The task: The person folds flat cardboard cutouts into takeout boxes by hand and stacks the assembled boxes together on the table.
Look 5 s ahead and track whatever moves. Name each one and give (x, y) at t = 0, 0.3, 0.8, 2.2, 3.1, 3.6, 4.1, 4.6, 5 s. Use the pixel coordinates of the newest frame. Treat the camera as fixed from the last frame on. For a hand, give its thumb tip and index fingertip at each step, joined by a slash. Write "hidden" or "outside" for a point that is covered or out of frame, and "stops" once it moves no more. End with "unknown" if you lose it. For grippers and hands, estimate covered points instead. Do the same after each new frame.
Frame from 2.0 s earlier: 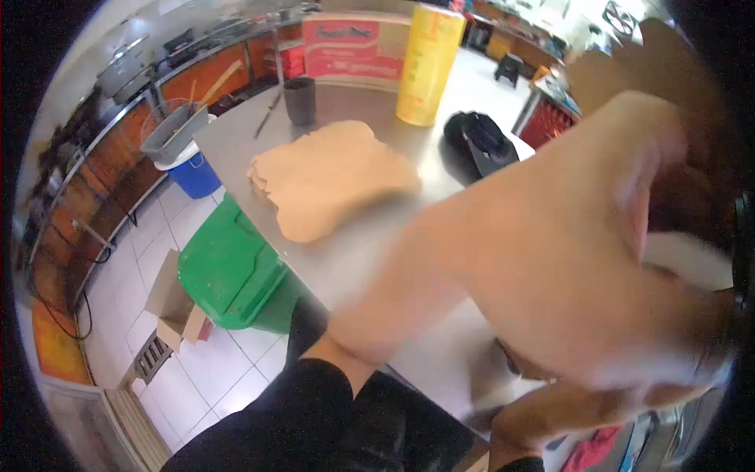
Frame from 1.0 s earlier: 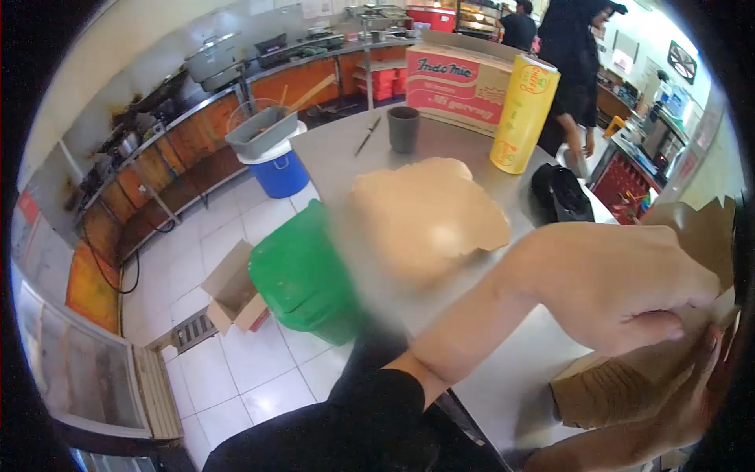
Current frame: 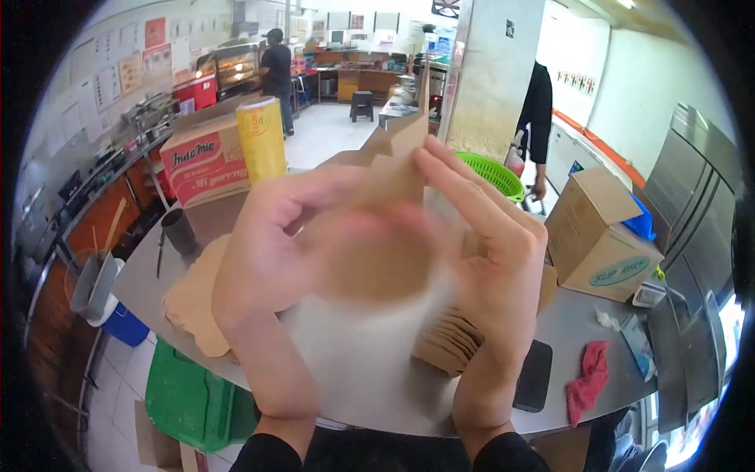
brown cardboard takeout box: (380, 212) (397, 187) (410, 139) (368, 168) (373, 138) (398, 145) (398, 182) (439, 219) (508, 272)
left hand: (381, 245)/(383, 182) (383, 253)/(393, 211) (391, 241)/(404, 203) (415, 208)/(370, 129) (329, 274)/(289, 153) (271, 208)/(254, 148) (358, 271)/(301, 157) (366, 305)/(336, 195) (419, 297)/(388, 198)
right hand: (426, 216)/(433, 153) (417, 235)/(432, 175) (425, 229)/(455, 164) (420, 294)/(447, 272) (479, 278)/(506, 281) (536, 295)/(547, 270) (516, 288)/(536, 258) (560, 301)/(559, 288) (605, 300)/(651, 208)

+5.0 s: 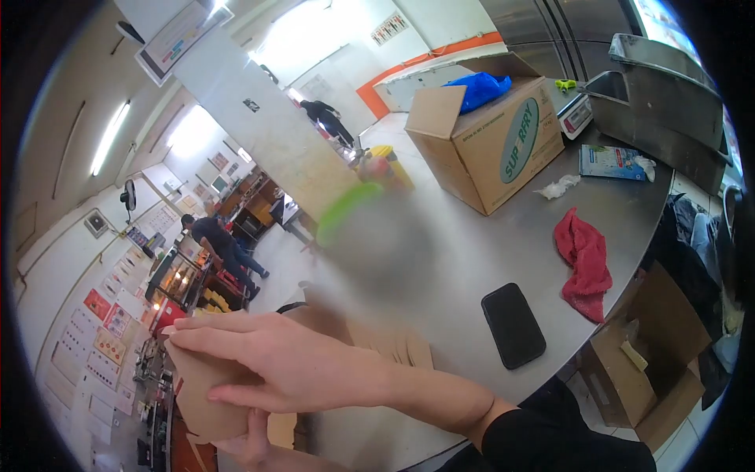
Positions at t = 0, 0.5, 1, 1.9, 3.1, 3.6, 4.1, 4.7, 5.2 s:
brown cardboard takeout box: (210, 395) (229, 422) (209, 362) (206, 412) (232, 431) (222, 431) (213, 436) (192, 422) (207, 426)
left hand: (246, 407)/(200, 381) (232, 418)/(190, 393) (215, 410)/(189, 390) (205, 411)/(187, 393) (223, 429)/(209, 423) (218, 437)/(208, 436) (206, 436)/(188, 429) (165, 460)/(174, 431) (190, 462)/(190, 404)
right hand: (218, 390)/(181, 330) (248, 442)/(224, 417) (247, 426)/(237, 414) (215, 403)/(197, 389) (228, 416)/(198, 385) (222, 413)/(198, 378) (220, 424)/(200, 404) (204, 401)/(174, 389) (210, 407)/(174, 396)

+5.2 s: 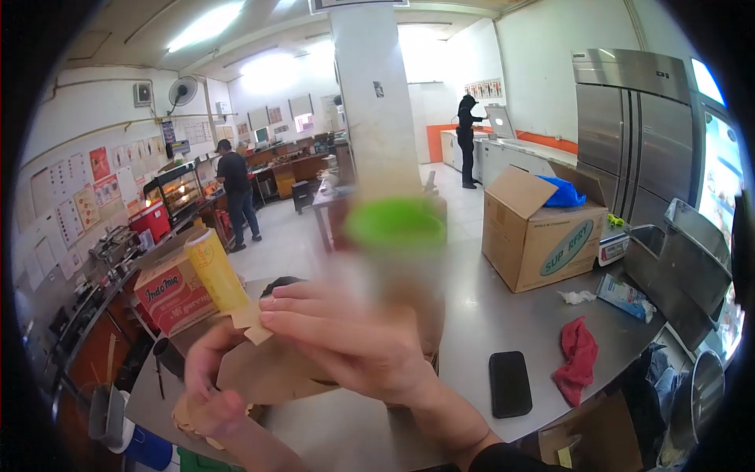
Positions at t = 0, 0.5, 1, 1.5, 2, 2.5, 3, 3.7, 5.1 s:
brown cardboard takeout box: (274, 363) (280, 354) (297, 354) (302, 360) (281, 295) (319, 373) (323, 378) (261, 288) (455, 207)
left hand: (217, 401)/(234, 326) (256, 339)/(259, 316) (267, 342)/(257, 338) (268, 331)/(257, 319) (234, 310)/(200, 284) (266, 361)/(256, 324) (278, 365)/(265, 325) (241, 337)/(237, 308) (385, 359)/(351, 285)
right hand: (295, 343)/(271, 311) (292, 359)/(275, 324) (297, 346)/(286, 320) (295, 334)/(284, 319) (311, 288)/(308, 281) (308, 334)/(275, 327) (316, 346)/(302, 346) (298, 357)/(257, 347) (438, 250)/(454, 216)

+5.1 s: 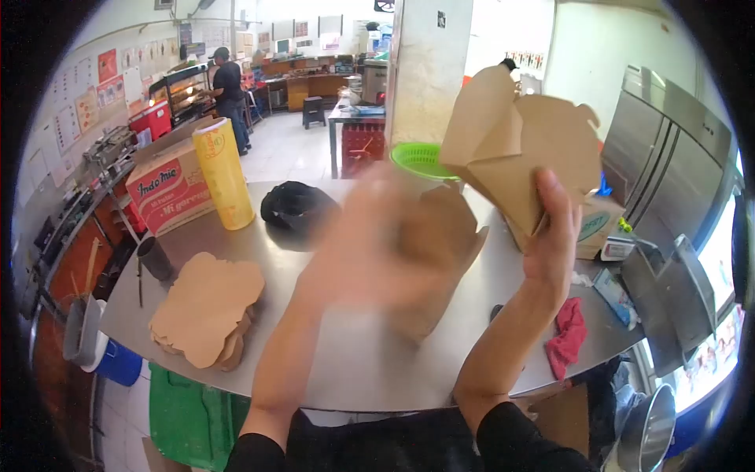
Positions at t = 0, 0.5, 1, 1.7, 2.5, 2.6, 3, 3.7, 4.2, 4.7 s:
brown cardboard takeout box: (519, 147) (540, 163) (531, 205) (466, 292) (463, 320) (451, 318) (436, 314) (400, 225) stops
stack of nested cardboard boxes: (434, 265) (415, 311) (456, 326) (456, 341) (459, 358) (449, 350) (433, 354) (395, 266) stops
left hand: (439, 280)/(423, 187) (412, 295)/(390, 186) (468, 370)/(421, 259) (500, 384)/(444, 328) (503, 389)/(444, 348) (494, 386)/(440, 343) (505, 391)/(442, 322) (251, 339)/(229, 316) (223, 369)/(224, 339) (206, 353)/(205, 345)
right hand: (533, 176)/(538, 151) (567, 173)/(567, 153) (516, 234)/(552, 188) (504, 349)/(567, 264) (508, 335)/(502, 330) (502, 335)/(497, 330) (492, 324)/(488, 319) (432, 363)/(451, 337) (435, 368)/(444, 350) (436, 368)/(444, 352)

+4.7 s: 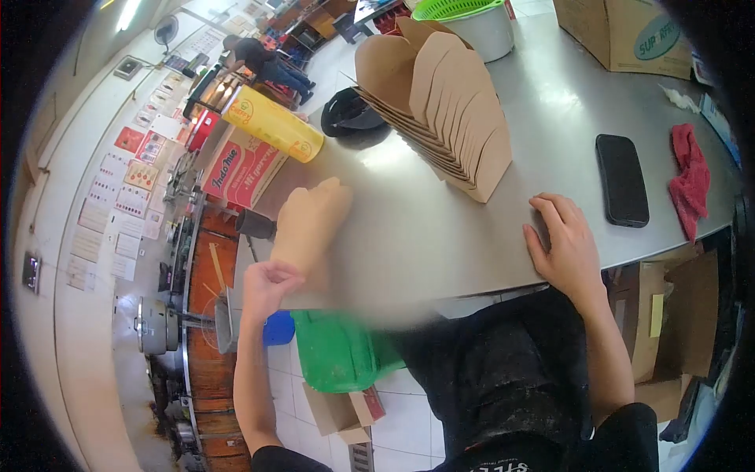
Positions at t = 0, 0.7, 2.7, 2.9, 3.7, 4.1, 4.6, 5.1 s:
brown cardboard box cutout: (307, 230) (251, 205) (386, 244) (386, 244) (393, 278) (361, 291) (437, 238) (452, 242)
left hand: (300, 281)/(298, 274) (222, 236)/(215, 230) unknown

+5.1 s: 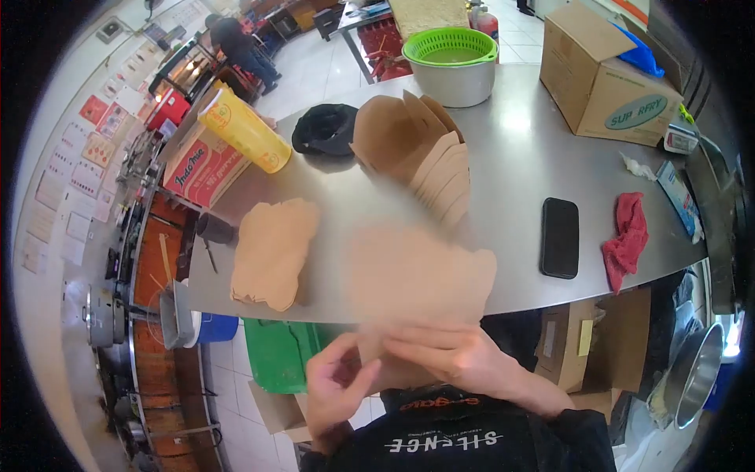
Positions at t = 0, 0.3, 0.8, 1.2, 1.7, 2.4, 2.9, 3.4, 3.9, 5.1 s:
brown cardboard box cutout: (415, 295) (398, 318) (387, 333) (350, 302) (350, 303) (367, 326) (393, 368) (397, 365) (403, 371) (399, 371)
left hand: (384, 376)/(369, 329) (372, 370)/(363, 349) (383, 356)/(385, 340) (352, 359)/(348, 347) (366, 368)/(353, 347) (410, 364)/(410, 355) (394, 390)/(403, 372) (382, 360)/(378, 345) (395, 364)/(388, 341) (385, 364)/(391, 338)
right hand: (417, 362)/(396, 340) (399, 370)/(385, 347) (397, 378)/(419, 375) (389, 365)/(400, 361) (395, 373)/(404, 367) (393, 348)/(415, 315) (401, 361)/(383, 318) (405, 359)/(398, 341) (417, 347)/(412, 338) (428, 352)/(413, 342)

